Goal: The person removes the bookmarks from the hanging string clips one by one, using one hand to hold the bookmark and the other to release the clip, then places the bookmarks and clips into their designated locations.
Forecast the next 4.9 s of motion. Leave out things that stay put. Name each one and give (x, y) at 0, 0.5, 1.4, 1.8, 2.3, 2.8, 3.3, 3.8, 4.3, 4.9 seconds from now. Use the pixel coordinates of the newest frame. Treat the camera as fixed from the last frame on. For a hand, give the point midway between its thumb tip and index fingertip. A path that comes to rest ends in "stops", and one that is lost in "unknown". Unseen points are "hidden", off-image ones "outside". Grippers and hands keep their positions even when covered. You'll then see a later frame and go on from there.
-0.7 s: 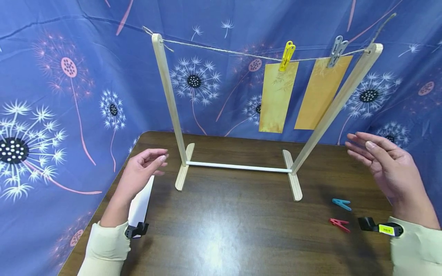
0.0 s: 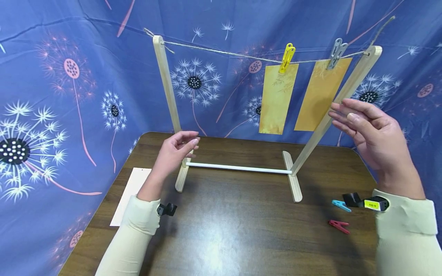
mottled yellow bookmark: (278, 100) (278, 100) (278, 100) (278, 100) (278, 100) (278, 100) (268, 102) (267, 104) stops
yellow clothespin: (287, 57) (287, 57) (287, 57) (287, 57) (286, 57) (285, 59) (286, 60) (287, 62) (289, 61) (305, 48)
left hand: (201, 138) (215, 128) (242, 116) (251, 118) (252, 119) (254, 120) (254, 126) (253, 128) (252, 128) (252, 131)
right hand: (355, 110) (342, 87) (323, 54) (317, 43) (300, 43) (294, 45) (299, 46) (304, 50) (308, 48) (329, 38)

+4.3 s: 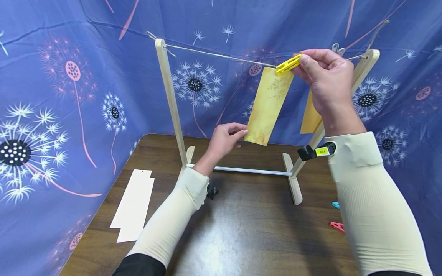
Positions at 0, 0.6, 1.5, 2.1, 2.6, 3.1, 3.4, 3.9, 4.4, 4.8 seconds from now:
mottled yellow bookmark: (268, 107) (267, 110) (244, 115) (219, 120) (191, 126) (165, 138) (152, 148) (143, 166) (140, 179) (139, 191)
yellow clothespin: (289, 64) (305, 51) (347, 68) (358, 100) (368, 124) (374, 153) (371, 169) (375, 191) (373, 206) (369, 213)
left hand: (253, 130) (252, 133) (232, 140) (209, 147) (184, 154) (159, 166) (146, 175) (132, 189) (127, 200) (126, 213)
right hand: (307, 52) (328, 42) (377, 60) (386, 94) (395, 121) (398, 153) (394, 170) (396, 194) (395, 210) (390, 218)

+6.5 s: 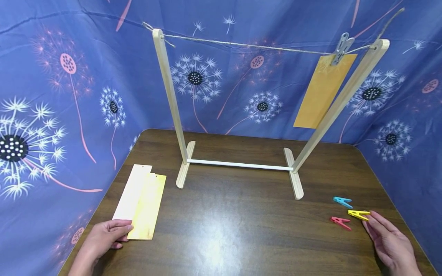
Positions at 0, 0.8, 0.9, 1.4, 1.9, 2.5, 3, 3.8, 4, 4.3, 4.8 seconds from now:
left hand: (133, 228) (129, 230) (130, 228) (132, 210) (140, 186) (160, 172) (182, 161) (213, 140) (224, 135) (240, 131) (258, 124)
right hand: (379, 217) (377, 217) (378, 217) (386, 208) (389, 186) (390, 161) (387, 138) (389, 102) (389, 89) (388, 70) (385, 50)

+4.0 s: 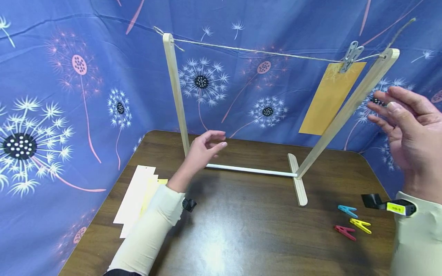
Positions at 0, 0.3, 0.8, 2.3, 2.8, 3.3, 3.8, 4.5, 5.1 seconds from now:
orange bookmark: (330, 98) (330, 98) (330, 98) (330, 98) (330, 98) (317, 101) stops
left hand: (230, 139) (246, 135) (264, 129) (275, 129) (278, 129) (288, 130) stops
right hand: (399, 97) (398, 78) (396, 58) (360, 49) (360, 44) (364, 42) (368, 37) (372, 41) (382, 43)

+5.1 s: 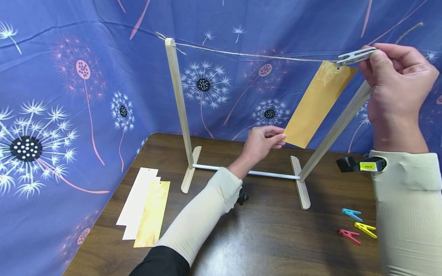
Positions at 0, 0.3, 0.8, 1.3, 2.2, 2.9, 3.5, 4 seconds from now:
orange bookmark: (318, 104) (314, 106) (299, 118) (268, 121) (210, 131) (175, 149) (161, 160) (159, 175)
gray clothespin: (356, 57) (362, 54) (385, 55) (396, 82) (392, 126) (401, 161) (402, 188) (404, 203)
left hand: (291, 134) (290, 136) (276, 146) (247, 150) (198, 164) (167, 182) (152, 193) (148, 205)
right hand: (382, 46) (393, 45) (420, 49) (430, 77) (422, 124) (429, 163) (428, 192) (429, 208)

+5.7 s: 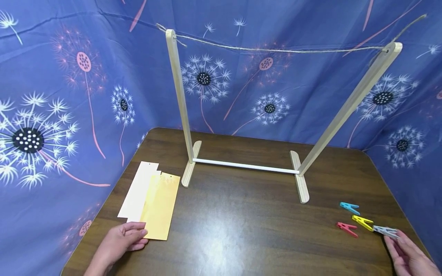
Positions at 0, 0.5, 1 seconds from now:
orange bookmark: (160, 206) (158, 214) (158, 216)
left hand: (147, 231) (144, 241) (143, 242)
right hand: (408, 237) (403, 233) (401, 231)

